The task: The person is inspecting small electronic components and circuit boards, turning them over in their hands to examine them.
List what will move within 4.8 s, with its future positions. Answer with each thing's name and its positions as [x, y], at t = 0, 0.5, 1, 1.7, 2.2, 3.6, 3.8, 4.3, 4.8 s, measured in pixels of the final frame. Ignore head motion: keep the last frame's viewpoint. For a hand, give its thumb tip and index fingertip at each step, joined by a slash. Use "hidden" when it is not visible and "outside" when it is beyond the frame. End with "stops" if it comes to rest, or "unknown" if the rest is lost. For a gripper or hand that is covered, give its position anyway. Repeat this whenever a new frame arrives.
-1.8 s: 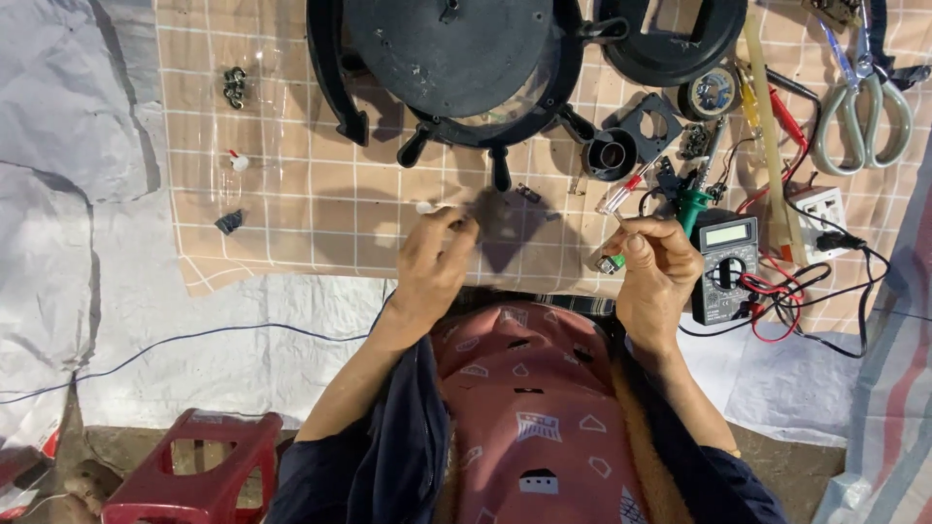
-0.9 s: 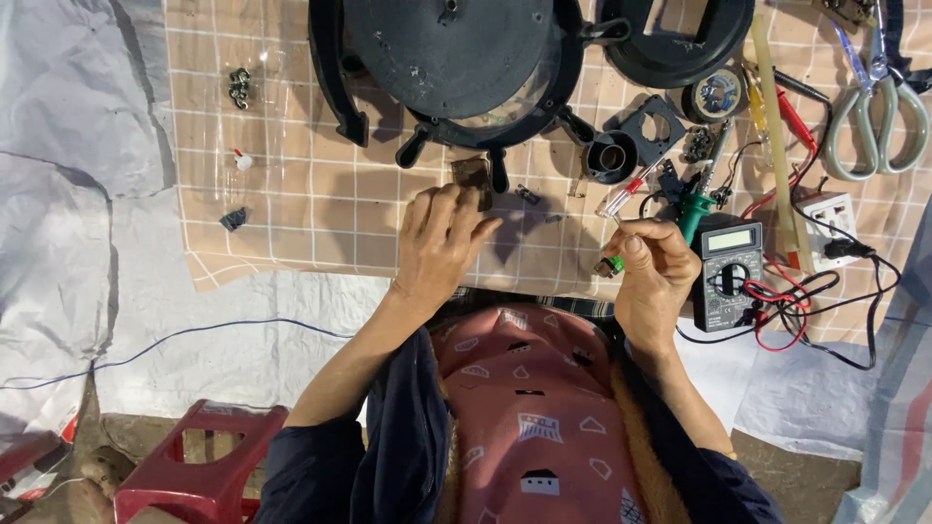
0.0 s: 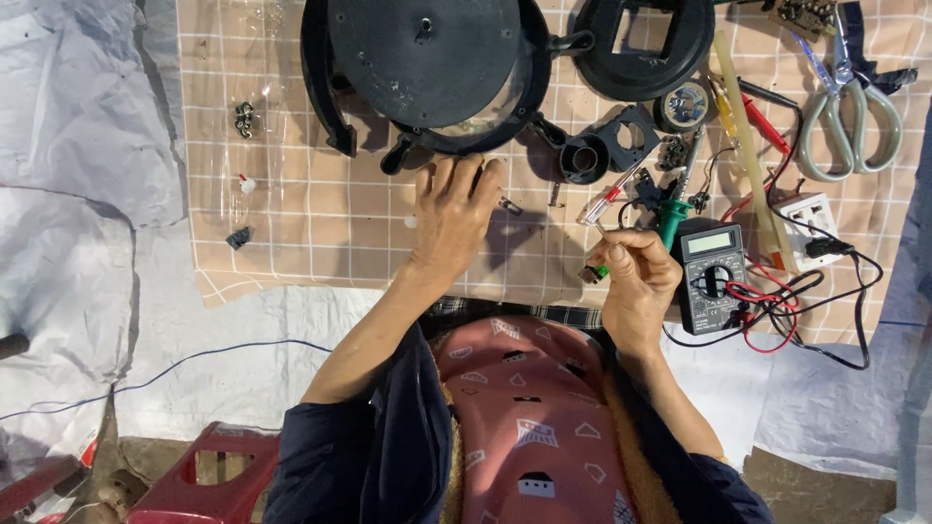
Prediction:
small white plastic gear: [411, 223] [411, 223] [411, 223] [455, 247] [498, 271] [565, 258] stops
flat black round disc: [424, 32] [428, 34] [458, 100] stops
left hand: [496, 180]/[492, 167] [394, 38]/outside [338, 158]/[319, 134] [417, 222]/[419, 218] [495, 263]/[511, 251] [556, 255]/[556, 247] stops
right hand: [611, 246]/[607, 236] [614, 249]/[614, 239] [648, 258]/[646, 251] [647, 257]/[643, 249] [599, 274]/[596, 267] [576, 295]/[579, 286] stops

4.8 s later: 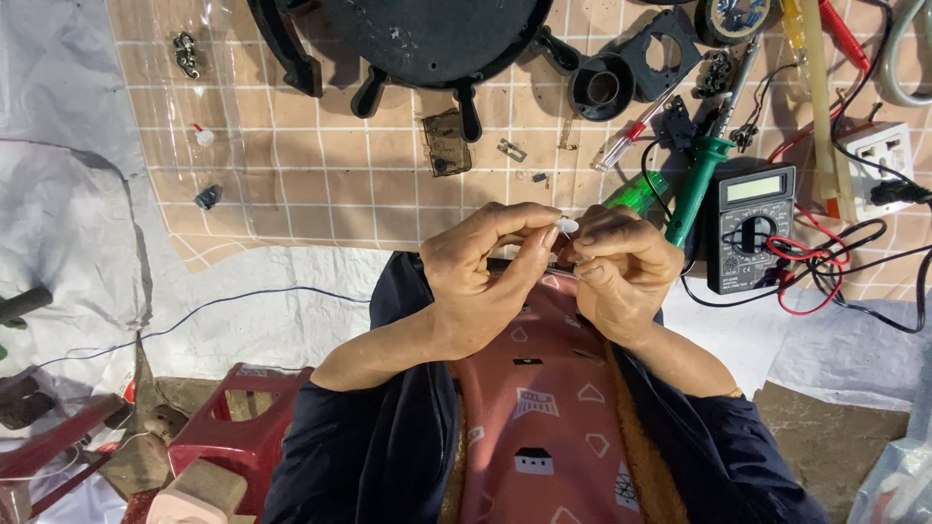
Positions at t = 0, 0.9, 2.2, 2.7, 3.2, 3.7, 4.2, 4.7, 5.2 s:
small white plastic gear: [568, 226] [566, 233] [562, 246] [561, 245] [561, 246] [537, 263] [547, 240] stops
white gear with thin metal shaft: hidden hidden [576, 247] [576, 246] [575, 246] [571, 255] [568, 264] [559, 263] [557, 261]
left hand: [553, 225]/[552, 216] [554, 237]/[554, 229] [558, 254]/[551, 246] [561, 250]/[550, 241] [557, 253]/[550, 245] [527, 259]/[534, 236] [531, 239]/[552, 220] [525, 239]/[520, 244] [534, 242]/[519, 259]
right hand: [577, 263]/[584, 247] [567, 270]/[577, 258] [570, 287]/[580, 279] [565, 288]/[575, 276] [567, 283]/[574, 273] [623, 288]/[614, 280] [592, 287]/[590, 275] [576, 286]/[578, 275] [568, 286]/[574, 276]

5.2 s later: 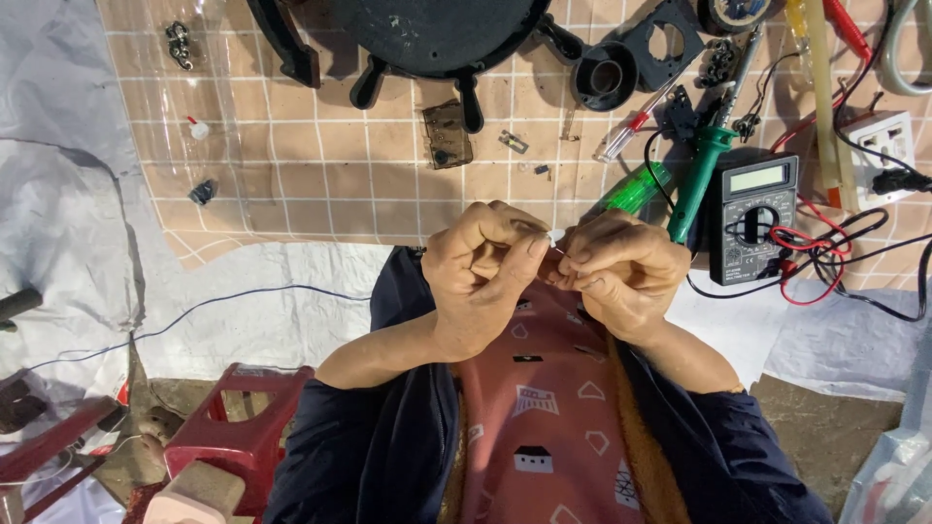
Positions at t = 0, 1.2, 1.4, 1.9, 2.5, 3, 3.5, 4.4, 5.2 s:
small white plastic gear: [555, 236] [554, 231] [554, 232] [552, 232] [550, 234] [555, 235] [564, 226] [571, 253] [584, 266]
white gear with thin metal shaft: [562, 253] [563, 247] [561, 248] [560, 247] [558, 246] [595, 223] [595, 235] [595, 259] hidden
left hand: [540, 234]/[524, 251] [540, 238]/[529, 241] [542, 235]/[531, 241] [534, 240]/[527, 246] [546, 239]/[532, 242] [552, 235]/[551, 227] [562, 232]/[572, 201] [560, 261]/[575, 234] [571, 274]/[586, 250]
right hand: [574, 278]/[579, 269] [567, 271]/[573, 262] [570, 272]/[576, 262] [566, 273]/[572, 264] [566, 274]/[572, 265] [607, 250]/[606, 243] [574, 225]/[583, 215] [613, 286]/[613, 271] [626, 295]/[624, 281]

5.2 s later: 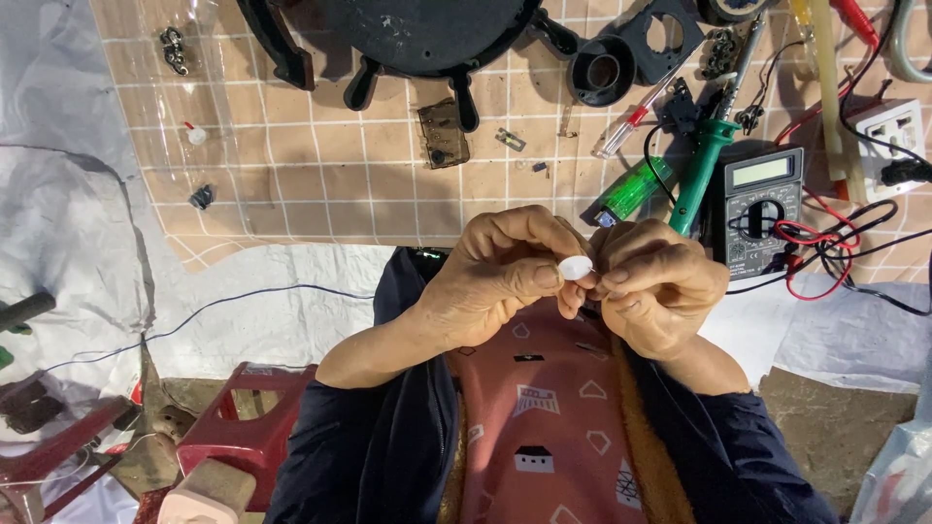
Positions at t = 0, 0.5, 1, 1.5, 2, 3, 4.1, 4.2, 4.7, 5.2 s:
small white plastic gear: [575, 268] [552, 262] [529, 264] [528, 250] [518, 239] [540, 246] [557, 275] [559, 272] [558, 268] [550, 248]
white gear with thin metal shaft: hidden hidden [557, 280] [565, 254] [575, 256] [584, 241] [574, 268] [572, 267] [567, 265] hidden
left hand: [562, 276]/[578, 251] [543, 255]/[567, 245] [527, 258]/[551, 245] [516, 250]/[524, 228] [510, 247]/[506, 234] [542, 267]/[525, 242] [563, 281]/[556, 280] [565, 277]/[560, 278] [564, 271]/[558, 270] [557, 251]/[545, 253]
right hand: [619, 295]/[618, 281] [596, 298]/[597, 285] [573, 307]/[577, 296] [568, 280]/[584, 268] [582, 259]/[588, 247] [588, 251]/[593, 226] [570, 263]/[581, 260] [568, 263]/[579, 259] [567, 258]/[577, 258] [565, 248]/[564, 248]

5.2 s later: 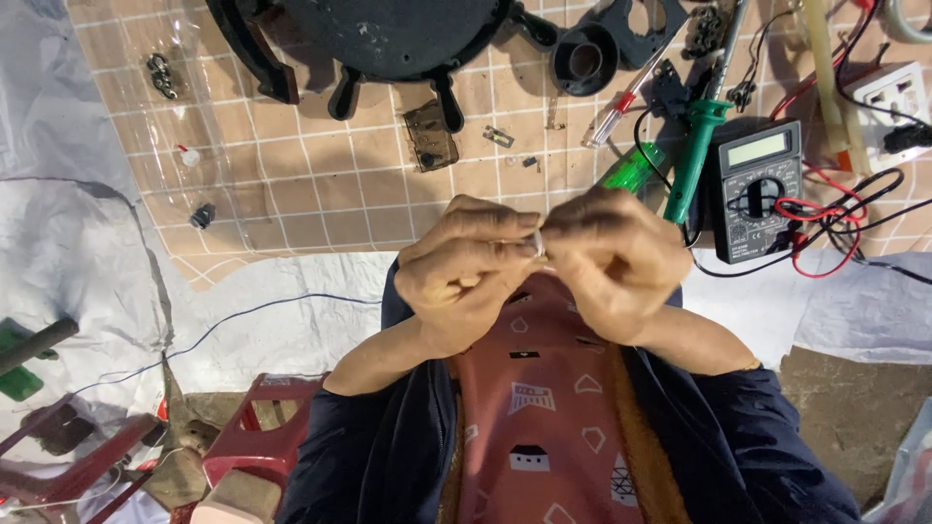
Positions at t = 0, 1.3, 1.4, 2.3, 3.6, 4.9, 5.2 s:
small white plastic gear: [536, 245] [532, 234] [536, 235] [532, 263] [528, 272] [553, 284] [552, 284]
white gear with thin metal shaft: hidden [553, 227] [558, 225] [566, 260] [613, 247] [607, 263] [602, 258]
left hand: [544, 247]/[531, 250] [541, 251]/[526, 241] [543, 251]/[524, 240] [534, 269]/[519, 262] [540, 279]/[525, 256] [564, 290]/[550, 279] [562, 291]/[547, 280]
right hand: [556, 243]/[554, 243] [559, 226]/[562, 217] [565, 226]/[564, 215] [571, 250]/[567, 240] [607, 249]/[623, 238] [594, 270]/[625, 254] [587, 269]/[618, 249]

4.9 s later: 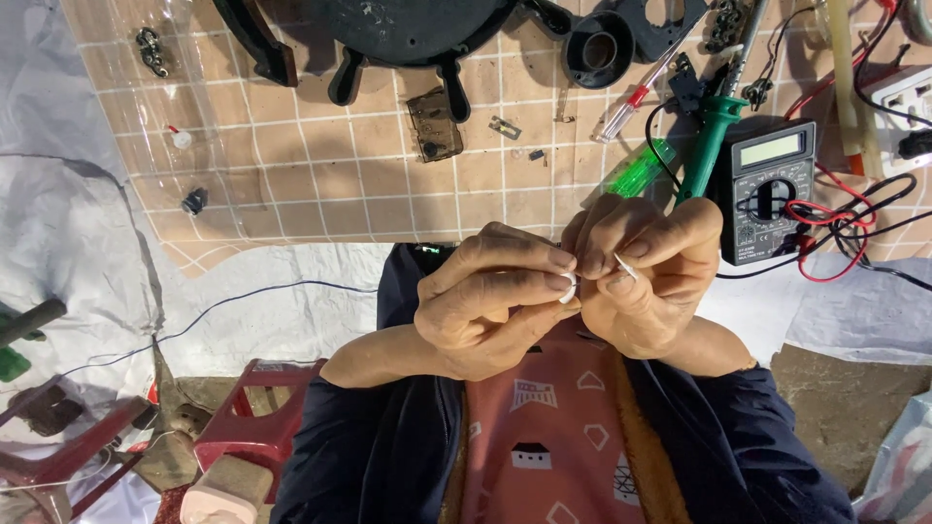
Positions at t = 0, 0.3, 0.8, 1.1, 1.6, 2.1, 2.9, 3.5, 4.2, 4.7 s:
small white plastic gear: [568, 288] [567, 288] [567, 288] [565, 286] [566, 286] [564, 287] [561, 272] [565, 268] [569, 261] [565, 251]
white gear with thin metal shaft: [625, 266] [619, 261] [620, 259] [618, 256] [616, 257] [614, 258] [610, 241] [618, 235] [628, 221] [623, 233]
left hand: [579, 294]/[566, 282] [577, 295]/[563, 283] [579, 295]/[565, 283] [575, 293]/[561, 281] [574, 295]/[562, 281] [574, 292]/[561, 280] [568, 280]/[556, 252] [562, 277]/[558, 246] [563, 262]/[566, 241] [556, 255]/[566, 233]
right hand: [611, 273]/[643, 257] [604, 272]/[637, 252] [609, 266]/[637, 250] [608, 265]/[632, 249] [604, 265]/[635, 253] [605, 266]/[633, 250] [601, 250]/[625, 234] [611, 238]/[634, 221] [624, 225]/[638, 212] [614, 236]/[636, 226]

